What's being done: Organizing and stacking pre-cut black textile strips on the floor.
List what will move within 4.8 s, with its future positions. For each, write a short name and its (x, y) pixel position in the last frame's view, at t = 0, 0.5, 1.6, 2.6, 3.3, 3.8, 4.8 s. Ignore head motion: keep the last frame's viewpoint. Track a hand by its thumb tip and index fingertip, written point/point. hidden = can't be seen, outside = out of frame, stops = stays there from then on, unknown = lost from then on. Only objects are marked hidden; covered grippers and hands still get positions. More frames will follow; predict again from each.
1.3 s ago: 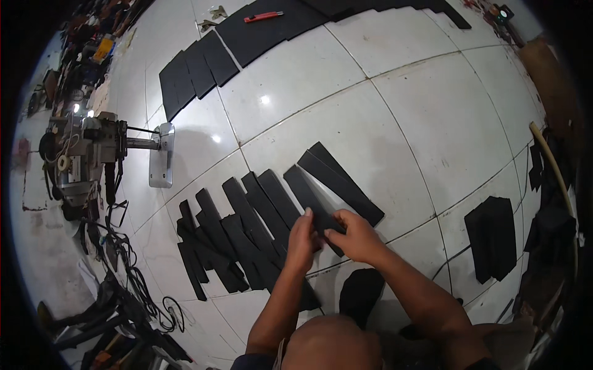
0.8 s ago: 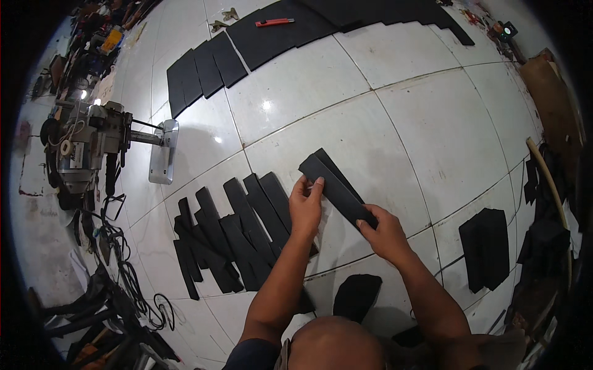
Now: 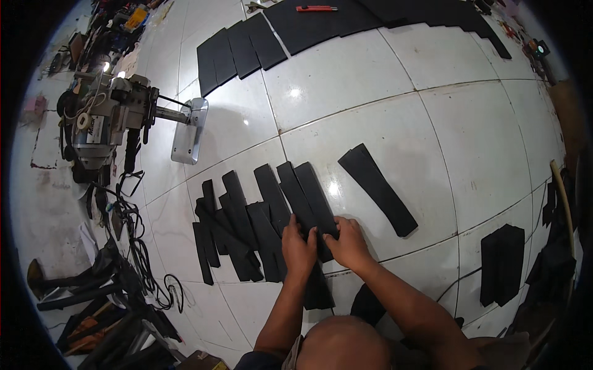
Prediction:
black textile strip: (318, 203) (325, 203) (358, 220) (369, 242) (367, 242) (375, 211) (364, 184)
left hand: (314, 230)/(293, 215) (314, 227)/(293, 214) (306, 245)/(300, 238) (362, 249)/(370, 244) (365, 246)/(367, 239) (352, 186)/(352, 178) (375, 195)/(361, 180)
right hand: (326, 236)/(337, 218) (337, 229)/(344, 218) (371, 243)/(372, 233) (385, 265)/(382, 257) (382, 265)/(381, 252) (394, 242)/(398, 225) (374, 220)/(390, 205)

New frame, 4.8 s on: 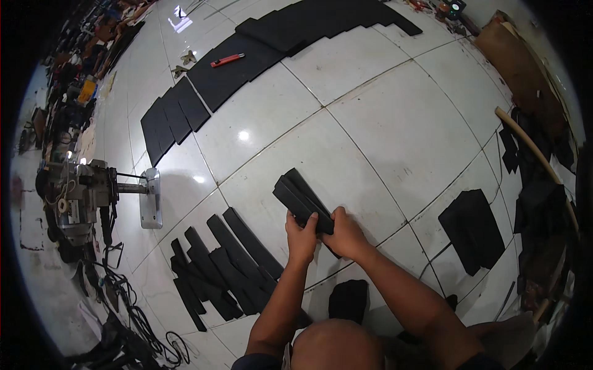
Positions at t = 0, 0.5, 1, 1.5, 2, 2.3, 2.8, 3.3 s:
stack of black textile strips: (309, 203) (339, 215) (353, 216) (346, 211) (344, 209) (417, 231) (462, 251) (459, 250)
left hand: (314, 214)/(301, 204) (325, 234)/(316, 193) (324, 223)/(321, 197) (312, 222)/(311, 202) (304, 222)/(306, 200) (391, 221)/(386, 194) (456, 232)/(443, 205) (456, 229)/(443, 203)
right hand: (321, 236)/(334, 218) (370, 227)/(367, 214) (381, 229)/(392, 199) (374, 223)/(381, 199) (374, 223)/(382, 205) (435, 262)/(452, 247) (473, 273)/(481, 274) (476, 269)/(475, 271)

